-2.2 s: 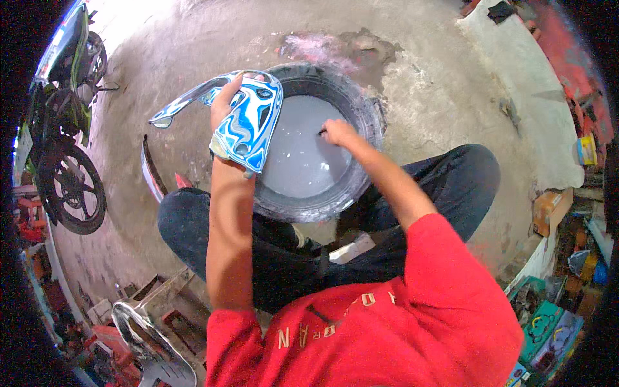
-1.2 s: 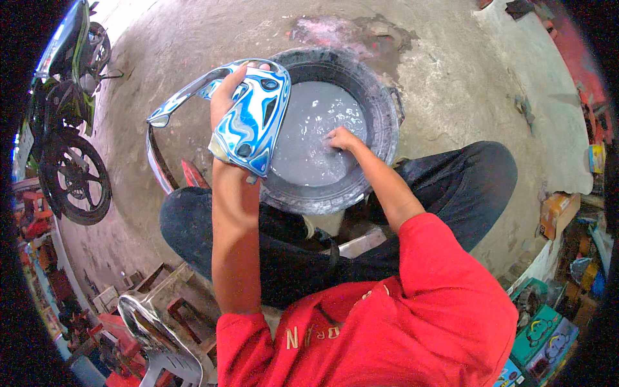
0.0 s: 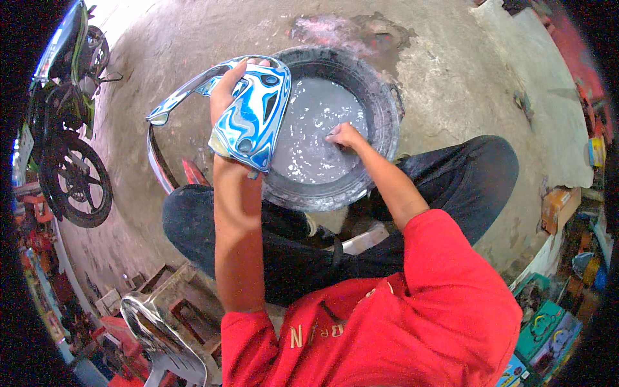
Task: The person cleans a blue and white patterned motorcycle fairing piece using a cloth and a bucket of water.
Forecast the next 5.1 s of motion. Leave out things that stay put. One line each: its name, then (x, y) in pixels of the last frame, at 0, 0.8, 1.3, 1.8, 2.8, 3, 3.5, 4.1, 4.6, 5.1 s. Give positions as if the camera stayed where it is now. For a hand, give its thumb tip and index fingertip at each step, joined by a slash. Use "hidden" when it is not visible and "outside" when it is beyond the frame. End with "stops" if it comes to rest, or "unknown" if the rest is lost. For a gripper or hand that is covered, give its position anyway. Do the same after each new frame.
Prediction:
blue and white patterned fairing piece: (254, 104) (236, 89) (243, 97) (253, 95) (261, 89) (257, 92) stops
small dark sanding cloth: (331, 137) (221, 111) (261, 112) (271, 91) (262, 105) (263, 131) (275, 96) (270, 121) (274, 100) (272, 94)
left hand: (242, 63)/(253, 60) (204, 75)/(251, 63) (198, 78)/(235, 57) (211, 78)/(246, 55) (226, 70)/(269, 55) (220, 76)/(257, 55) stops
right hand: (325, 141)/(332, 140) (257, 140)/(228, 110) (297, 131)/(267, 107) (302, 124)/(272, 98) (306, 127)/(270, 105) (304, 144)/(268, 127) (305, 115)/(279, 93) (305, 136)/(279, 118) (306, 120)/(280, 100) (301, 115)/(275, 96)

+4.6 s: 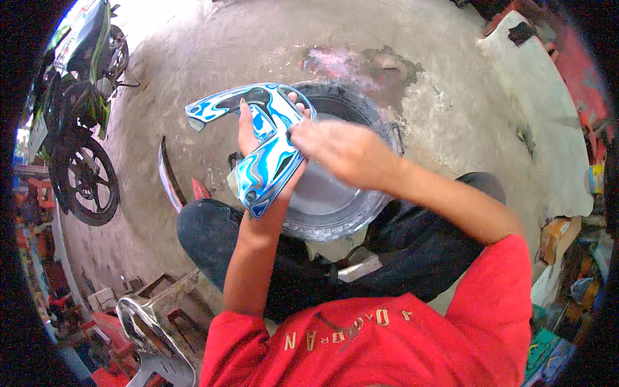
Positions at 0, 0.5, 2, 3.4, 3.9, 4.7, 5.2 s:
small dark sanding cloth: (292, 136) (291, 131) (273, 165) (262, 181) (260, 177) (269, 161) (308, 105)
left hand: (242, 103)/(278, 88) (240, 105)/(278, 89) (246, 101)/(279, 90) (249, 100)/(286, 95) (246, 101)/(285, 96) (239, 98)/(278, 93) (253, 93)/(293, 88)
right hand: (318, 158)/(297, 138) (315, 153)/(293, 133) (302, 187)/(280, 164) (297, 213)/(272, 193) (289, 197)/(264, 177) (294, 192)/(274, 165) (318, 135)/(306, 109)

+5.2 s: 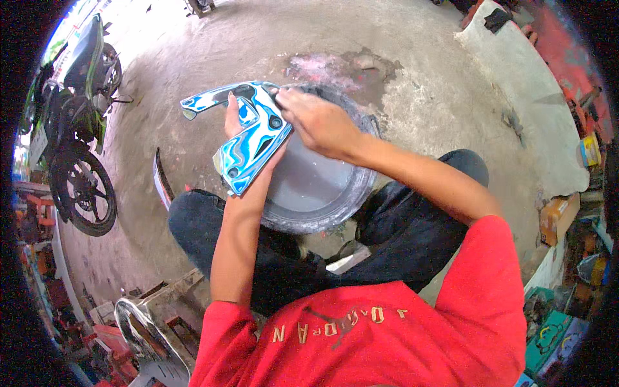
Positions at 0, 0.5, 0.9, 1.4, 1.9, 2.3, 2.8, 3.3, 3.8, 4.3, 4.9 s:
blue and white patterned fairing piece: (259, 118) (259, 125) (275, 127) (276, 123) (270, 119) (271, 127) (276, 129) (268, 128) (272, 124) (264, 123) (277, 131)
small dark sanding cloth: (277, 99) (322, 98) (318, 171) (316, 106) (265, 147) (272, 134) (267, 163) (266, 179) (268, 149) (266, 138) (257, 183)
left hand: (228, 94)/(263, 87) (254, 99)/(266, 100) (277, 105)/(282, 109) (269, 100)/(280, 101) (253, 101)/(264, 94) (253, 113)/(269, 107) (256, 114)/(274, 108) (239, 113)/(267, 105) (236, 105)/(274, 92) (236, 109)/(272, 99) (241, 110)/(281, 102)
right hand: (288, 124)/(275, 103) (320, 94)/(323, 97) (315, 178)/(317, 173) (308, 105)/(312, 108) (295, 165)/(274, 148) (297, 159)/(276, 140) (296, 182)/(271, 165) (298, 196)/(269, 185) (293, 187)/(261, 173) (290, 176)/(268, 158) (290, 196)/(261, 179)

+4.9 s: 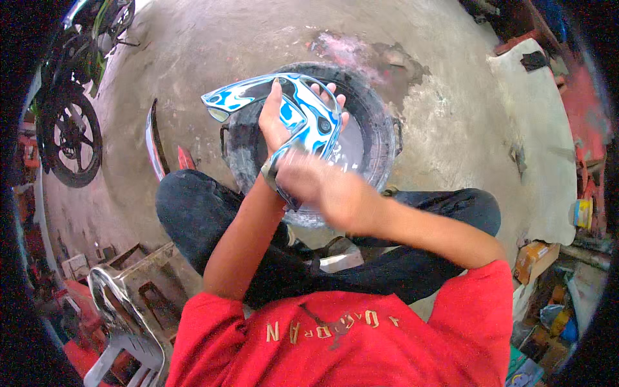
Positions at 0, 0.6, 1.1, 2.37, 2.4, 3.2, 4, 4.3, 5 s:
small dark sanding cloth: (277, 174) (281, 176) (308, 117) (335, 124) (340, 122) (323, 129) (320, 159) (318, 166) (334, 139)
left hand: (272, 82)/(319, 85) (273, 79)/(319, 81) (270, 76)/(319, 78) (266, 75)/(311, 74) (266, 74)/(312, 74) (263, 75)/(312, 75) (263, 76)/(311, 72) (263, 77)/(314, 74) (261, 79)/(309, 78)
right hand: (309, 195)/(283, 171) (312, 198)/(288, 180) (329, 159)/(304, 135) (348, 139)/(328, 112) (350, 132)/(331, 102) (346, 150)/(325, 127) (342, 175)/(314, 156) (343, 188)/(310, 170) (345, 145)/(321, 119)

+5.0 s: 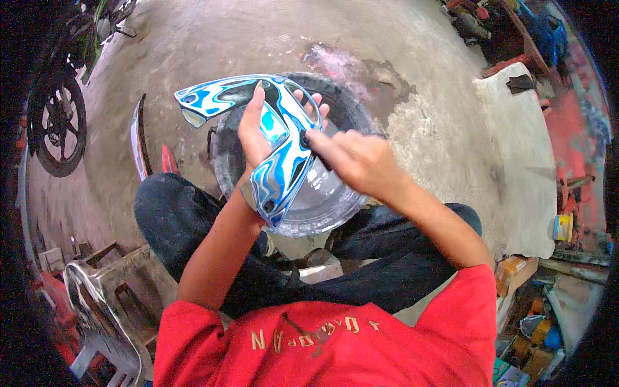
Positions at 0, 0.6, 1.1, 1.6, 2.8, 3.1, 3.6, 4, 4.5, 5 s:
blue and white patterned fairing piece: (290, 131) (289, 131) (291, 130) (302, 114) (295, 122) (302, 129) (300, 128) (301, 128) (304, 129) (307, 129)
small dark sanding cloth: (319, 153) (306, 149) (329, 139) (300, 132) (314, 130) (338, 126) (317, 120) (288, 176) (315, 117) (287, 183)
left hand: (254, 88)/(301, 91) (257, 88)/(301, 91) (256, 87)/(302, 88) (273, 73)/(324, 85) (276, 82)/(326, 96) (277, 78)/(314, 83) (279, 80)/(330, 97) (279, 75)/(330, 96) (282, 77)/(330, 93) (292, 78)/(339, 91)
right hand: (329, 160)/(309, 133) (325, 177)/(302, 153) (336, 131)/(318, 112) (326, 165)/(305, 149) (337, 164)/(320, 140) (353, 140)/(336, 118) (338, 157)/(320, 133) (315, 211)/(290, 197) (336, 157)/(321, 131) (316, 209)/(293, 196)

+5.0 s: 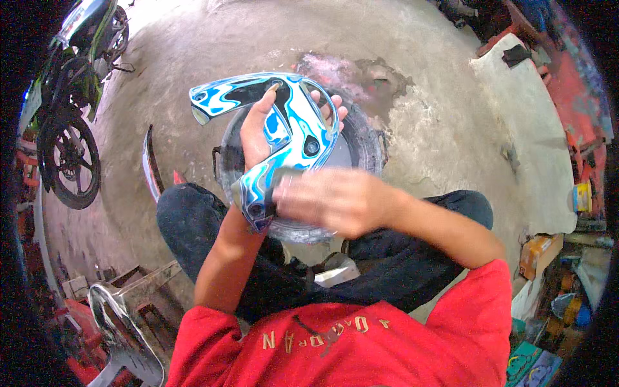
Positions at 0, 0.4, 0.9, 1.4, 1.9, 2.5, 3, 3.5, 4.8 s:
blue and white patterned fairing piece: (294, 132) (286, 134) (286, 132) (281, 126) (284, 124) (283, 124) (278, 123) stops
small dark sanding cloth: (281, 184) (296, 118) (270, 194) (284, 126) (266, 173) (263, 204) (277, 144) (296, 111) (270, 150)
left hand: (271, 87)/(317, 91) (254, 87)/(307, 86) (255, 88)/(309, 90) (255, 86)/(308, 89) (253, 86)/(306, 87) (252, 86)/(299, 87) (242, 92)/(290, 91) (247, 86)/(292, 85) (248, 92)/(292, 96)
right hand: (314, 206)/(288, 195) (320, 153)/(300, 129) (306, 221)/(277, 212) (317, 160)/(293, 137) (309, 190)/(280, 179) (306, 212)/(274, 203) (306, 182)/(282, 160) (318, 156)/(295, 133) (301, 183)/(278, 167)

